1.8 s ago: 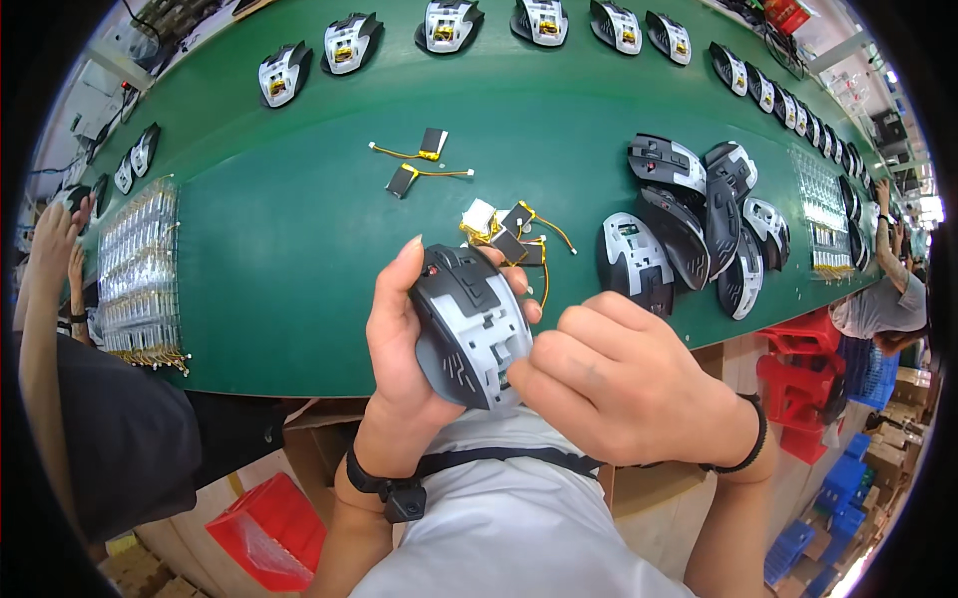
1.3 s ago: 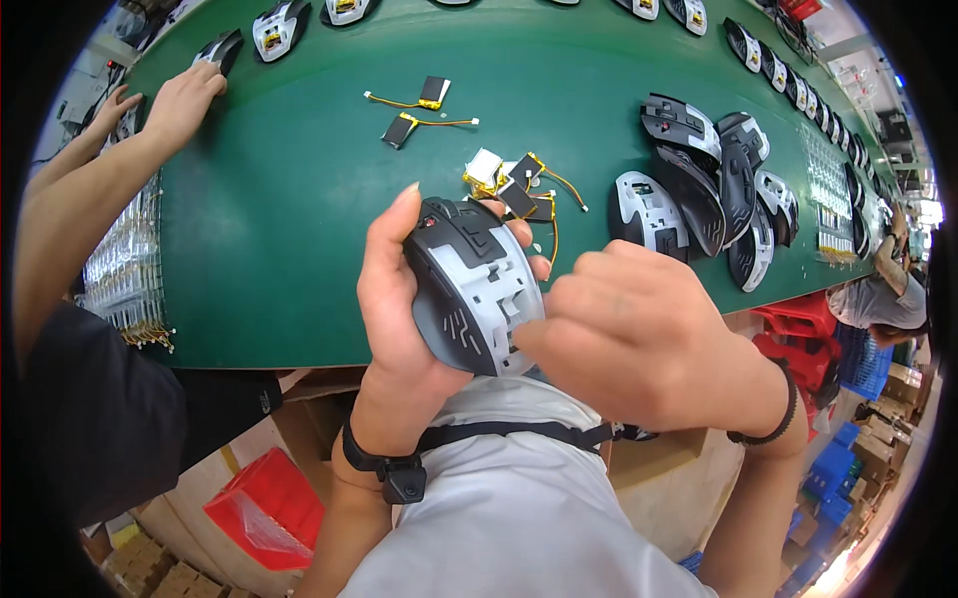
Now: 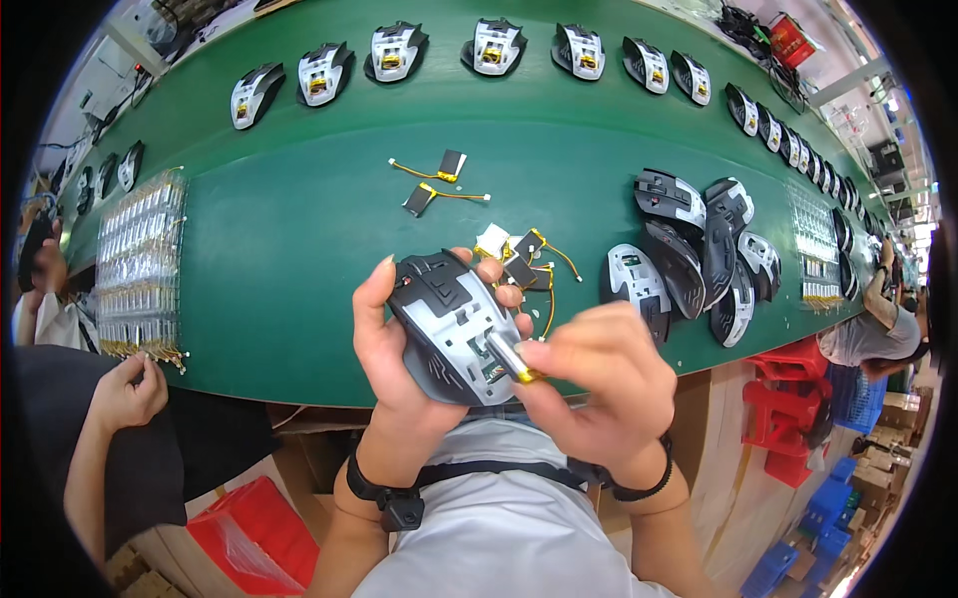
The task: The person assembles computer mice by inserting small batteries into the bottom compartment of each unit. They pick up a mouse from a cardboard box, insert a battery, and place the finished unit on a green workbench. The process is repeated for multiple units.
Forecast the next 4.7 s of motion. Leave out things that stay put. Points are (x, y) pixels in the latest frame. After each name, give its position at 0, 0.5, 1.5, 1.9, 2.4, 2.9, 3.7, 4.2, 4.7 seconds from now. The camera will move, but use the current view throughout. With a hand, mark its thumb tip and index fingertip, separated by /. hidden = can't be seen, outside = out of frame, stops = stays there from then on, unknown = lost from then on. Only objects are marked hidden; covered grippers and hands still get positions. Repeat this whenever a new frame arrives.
black and silver mouse: (454, 329) (468, 338) (485, 363) (490, 372) (469, 340) (451, 320) (424, 306) (442, 312) (455, 299)
small battery with yellow wire: (509, 356) (507, 385) (535, 399) (538, 408) (514, 381) (481, 349) (471, 319) (486, 333) (493, 335)
left hand: (377, 261)/(465, 253) (398, 258)/(495, 258) (368, 387)/(477, 279) (391, 423)/(480, 287) (358, 300)/(467, 248) (371, 258)/(464, 238) (334, 259)/(418, 230) (356, 251)/(443, 235) (367, 228)/(472, 202)
right hand: (515, 378)/(525, 349) (538, 405)/(523, 386) (530, 400)/(499, 385) (537, 402)/(498, 388) (531, 394)/(507, 351) (529, 364)/(525, 334) (503, 371)/(492, 336) (536, 380)/(509, 353) (538, 372)/(513, 349)

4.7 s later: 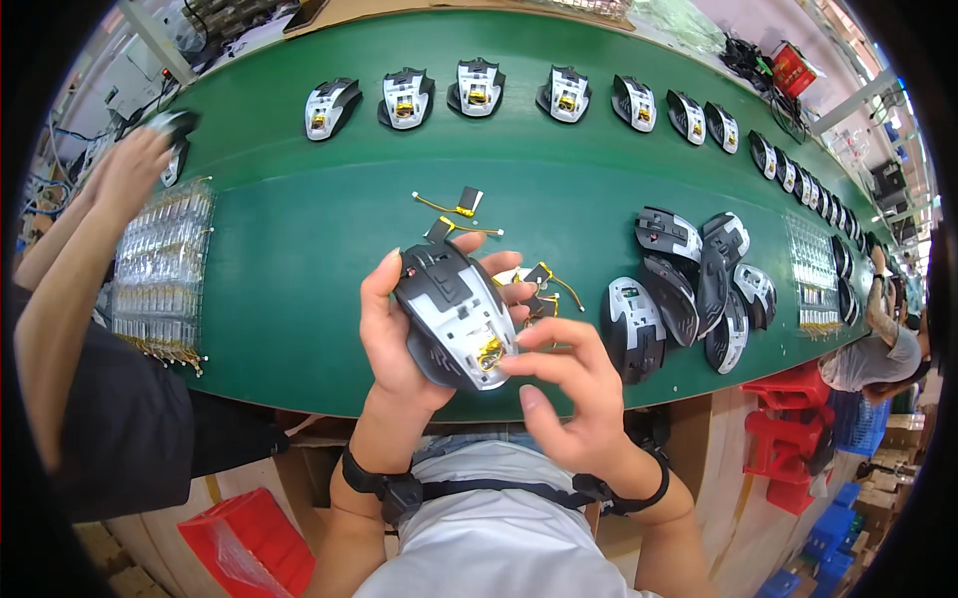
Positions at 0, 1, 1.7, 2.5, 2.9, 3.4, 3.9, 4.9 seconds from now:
black and silver mouse: (455, 317) (272, 132) (270, 111) stops
black and silver mouse: (633, 327) (633, 327) (615, 325) (600, 348) (599, 346) (597, 347) (595, 347) (355, 403)
small battery with yellow wire: (485, 348) hidden (256, 123) stops
left hand: (383, 255)/(476, 237) (269, 118)/(276, 132) (577, 417)/(585, 378) (284, 159)/(286, 131) (290, 151)/(289, 136) (300, 154)/(302, 144) (298, 181)/(300, 156) (377, 435)/(418, 342)
right hand: (530, 391)/(506, 367) (576, 402)/(571, 378) (598, 355)/(631, 307) (592, 373)/(600, 341) (592, 374)/(599, 342) (591, 374)/(599, 343) (586, 372)/(595, 343) (471, 229)/(472, 213)

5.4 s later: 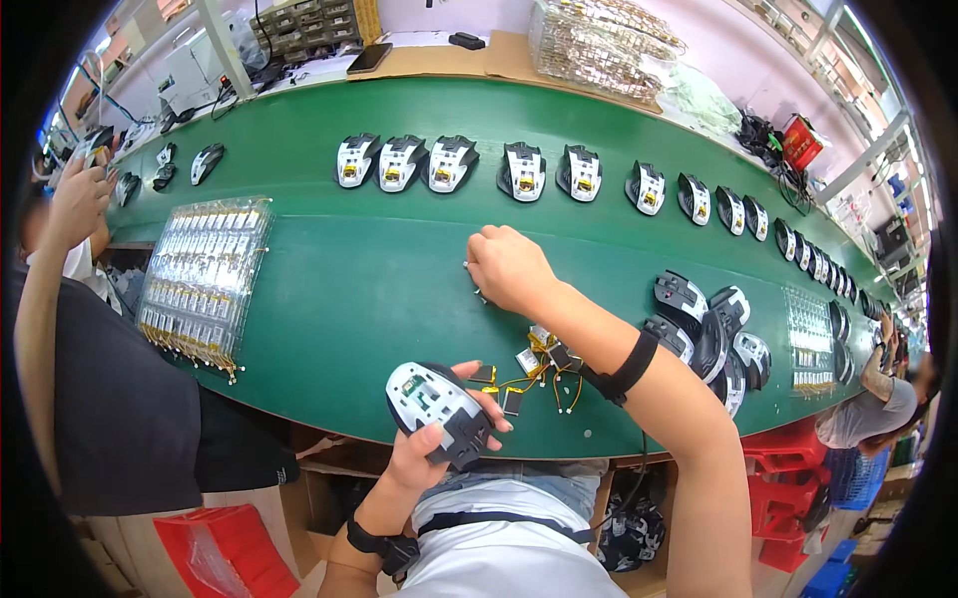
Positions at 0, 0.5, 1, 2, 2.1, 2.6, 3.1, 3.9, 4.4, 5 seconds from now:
black and silver mouse: (439, 413) (440, 378) (501, 423) (514, 439) (519, 437) (517, 447) (522, 436) (509, 359) (500, 355) (511, 367)
small battery with yellow wire: hidden hidden hidden hidden hidden (614, 405) (586, 420) (543, 439) (550, 468) (548, 389)
left hand: (435, 428)/(474, 364) (457, 418)/(445, 290) (496, 456)/(522, 369) (509, 471)/(527, 375) (516, 466)/(534, 378) (496, 476)/(544, 392) (510, 450)/(537, 370) (467, 346)/(531, 308) (464, 331)/(528, 303) (473, 325)/(545, 326)
right hand: (470, 268)/(475, 258) (535, 417)/(537, 413) (585, 418)/(592, 410) (567, 416)/(575, 416) (568, 412)/(575, 410) (571, 428)/(575, 414) (555, 418)/(561, 417) (558, 433)/(566, 401) (560, 475)/(540, 449) (583, 414)/(579, 393)

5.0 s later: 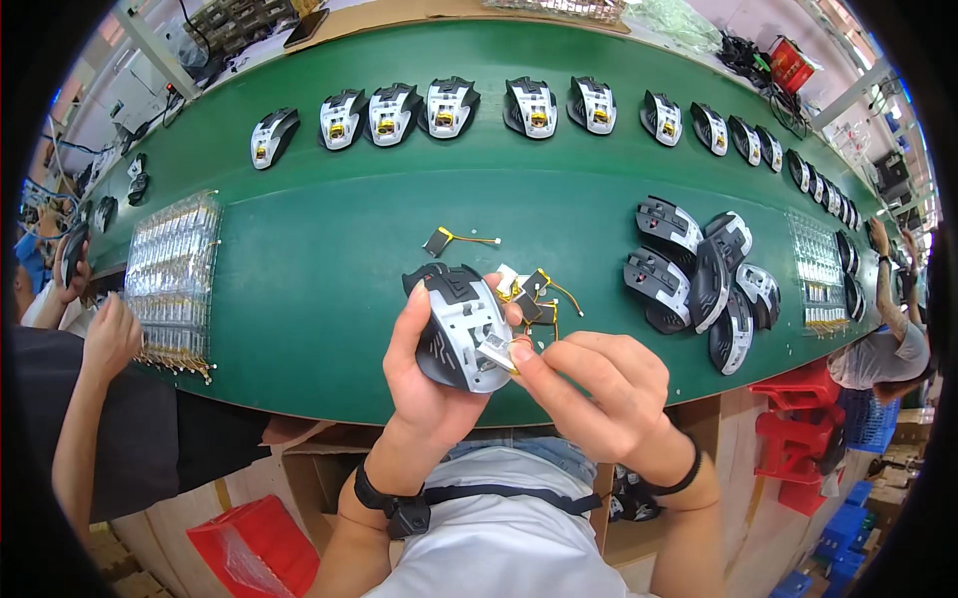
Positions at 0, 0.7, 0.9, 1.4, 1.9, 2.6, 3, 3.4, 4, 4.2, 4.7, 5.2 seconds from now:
black and silver mouse: (458, 327) (483, 337) (496, 343) (487, 336) (472, 332) (454, 318) (466, 318) (301, 193) (267, 134) (293, 132) stops
black and silver mouse: (657, 287) (657, 287) (657, 287) (657, 287) (657, 287) (657, 287) (657, 287) (657, 287) (657, 287) (657, 287) (625, 282) (601, 269)
small battery with yellow wire: (497, 351) (514, 381) (520, 384) (513, 372) (505, 360) (490, 340) (501, 344) (305, 232) (288, 169) (283, 147) stops
left hand: (406, 284)/(496, 274) (440, 308)/(509, 275) (451, 325)/(531, 297) (442, 302)/(527, 284) (418, 305)/(497, 271) (396, 298)/(478, 261) (410, 294)/(485, 259) (269, 188)/(311, 177) (255, 130)/(239, 121) (562, 177)/(558, 144) (584, 286)/(631, 242) (523, 290)/(499, 127)
right hand: (545, 378)/(533, 355) (525, 397)/(542, 371) (524, 385)/(548, 359) (555, 404)/(548, 381) (547, 386)/(546, 366) (517, 396)/(498, 361) (533, 381)/(511, 355) (591, 380)/(583, 370) (587, 379)/(584, 372) (585, 380)/(590, 375) (637, 368)/(643, 366) (651, 293)/(595, 250)

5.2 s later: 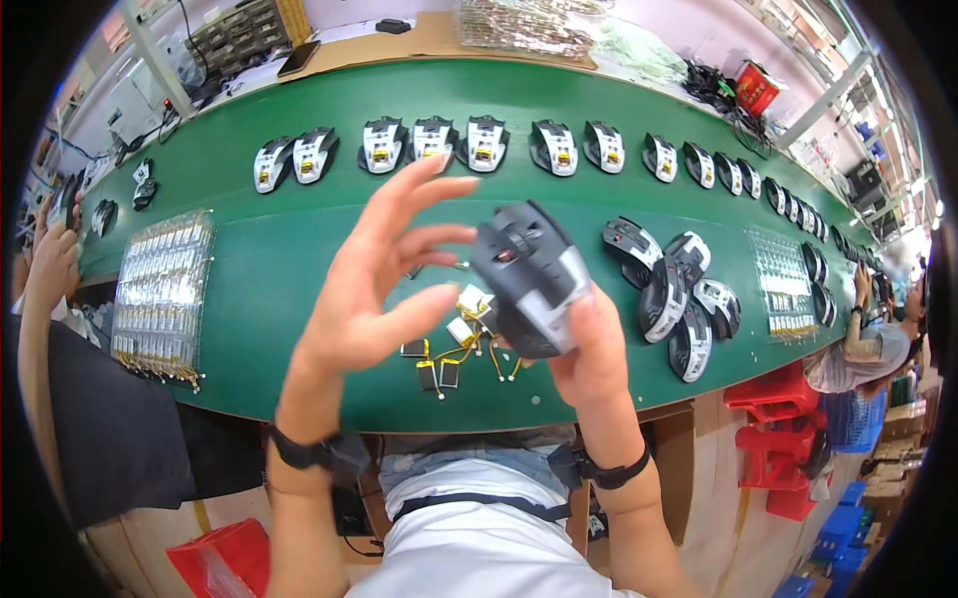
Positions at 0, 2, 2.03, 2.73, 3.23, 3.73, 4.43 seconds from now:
black and silver mouse: (531, 280) (407, 419) (402, 417) (363, 390) (368, 353) (386, 351) (378, 343)
left hand: (456, 295)/(441, 161) (444, 482)/(455, 375) (440, 483)/(453, 376) (343, 433)/(421, 353) (312, 325)/(373, 275) (337, 322)/(396, 283) (327, 312)/(385, 281)
right hand: (575, 297)/(531, 266) (454, 340)/(451, 320) (454, 341)/(453, 322) (440, 363)/(437, 366) (424, 426)/(422, 411) (457, 420)/(456, 413) (430, 381)/(429, 378)

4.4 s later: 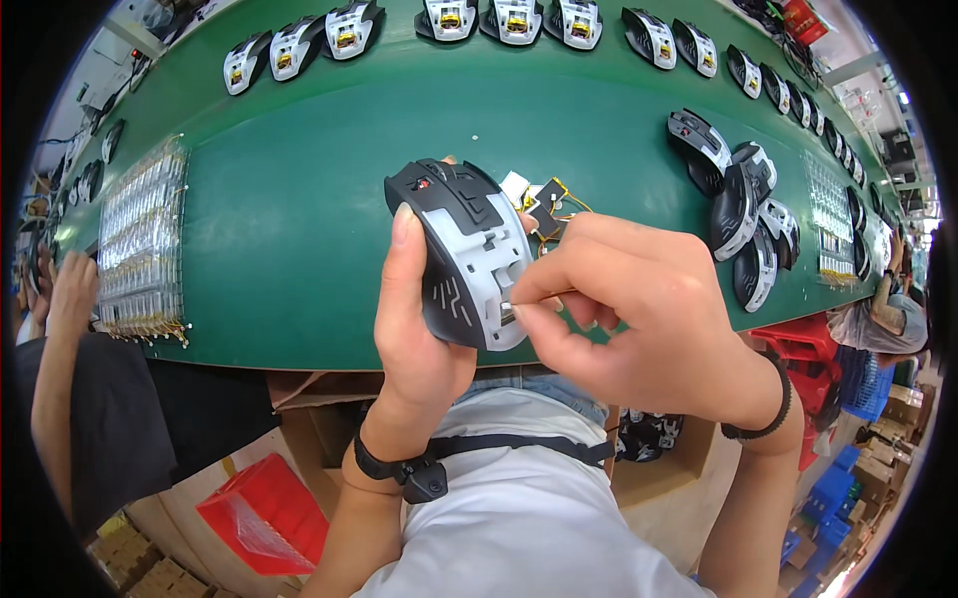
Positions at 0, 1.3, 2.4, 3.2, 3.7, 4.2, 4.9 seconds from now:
black and silver mouse: (461, 253) (472, 248) (495, 251) (520, 257) (522, 258) (534, 266) (539, 266)
left hand: (379, 213)/(458, 164) (386, 220)/(474, 170) (416, 223)/(503, 178) (440, 221)/(533, 189) (441, 224)/(545, 198) (450, 227)/(556, 203) (468, 234)/(559, 203)
right hand: (538, 304)/(544, 302) (550, 331)/(540, 305) (568, 331)/(555, 304) (571, 319)/(567, 296) (580, 317)/(574, 283) (579, 317)/(582, 297) (580, 320)/(609, 329)

